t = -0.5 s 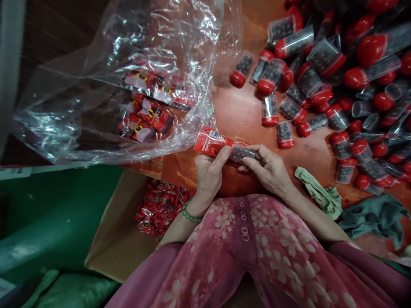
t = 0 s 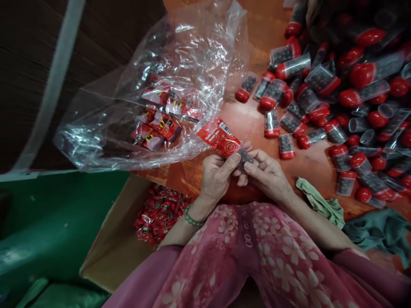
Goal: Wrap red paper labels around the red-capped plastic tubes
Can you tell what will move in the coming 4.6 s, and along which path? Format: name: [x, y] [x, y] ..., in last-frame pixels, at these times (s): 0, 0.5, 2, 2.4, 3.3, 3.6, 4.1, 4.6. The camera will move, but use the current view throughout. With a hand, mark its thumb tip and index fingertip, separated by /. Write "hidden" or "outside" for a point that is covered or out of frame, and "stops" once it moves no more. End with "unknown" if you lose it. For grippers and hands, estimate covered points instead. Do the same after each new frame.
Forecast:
red paper label: [218, 138] [211, 145] [161, 205] hidden hidden hidden hidden hidden
red-capped plastic tube: [240, 156] [230, 158] [167, 208] hidden hidden hidden hidden hidden
red-capped plastic tube: [272, 122] [272, 122] [272, 122] [272, 122] [272, 122] [270, 117] [302, 135] [293, 164]
red paper label: hidden hidden [246, 163] [246, 162] [256, 165] [255, 162] [259, 166] [260, 166]
left hand: [240, 155]/[243, 153] [229, 156]/[234, 154] [177, 209]/[179, 207] unknown
right hand: [244, 166]/[243, 164] [236, 166]/[237, 165] [240, 194]/[241, 180] [258, 176]/[253, 167] [272, 139]/[276, 132] [262, 122]/[271, 110] [295, 139]/[304, 123] [296, 169]/[302, 159]

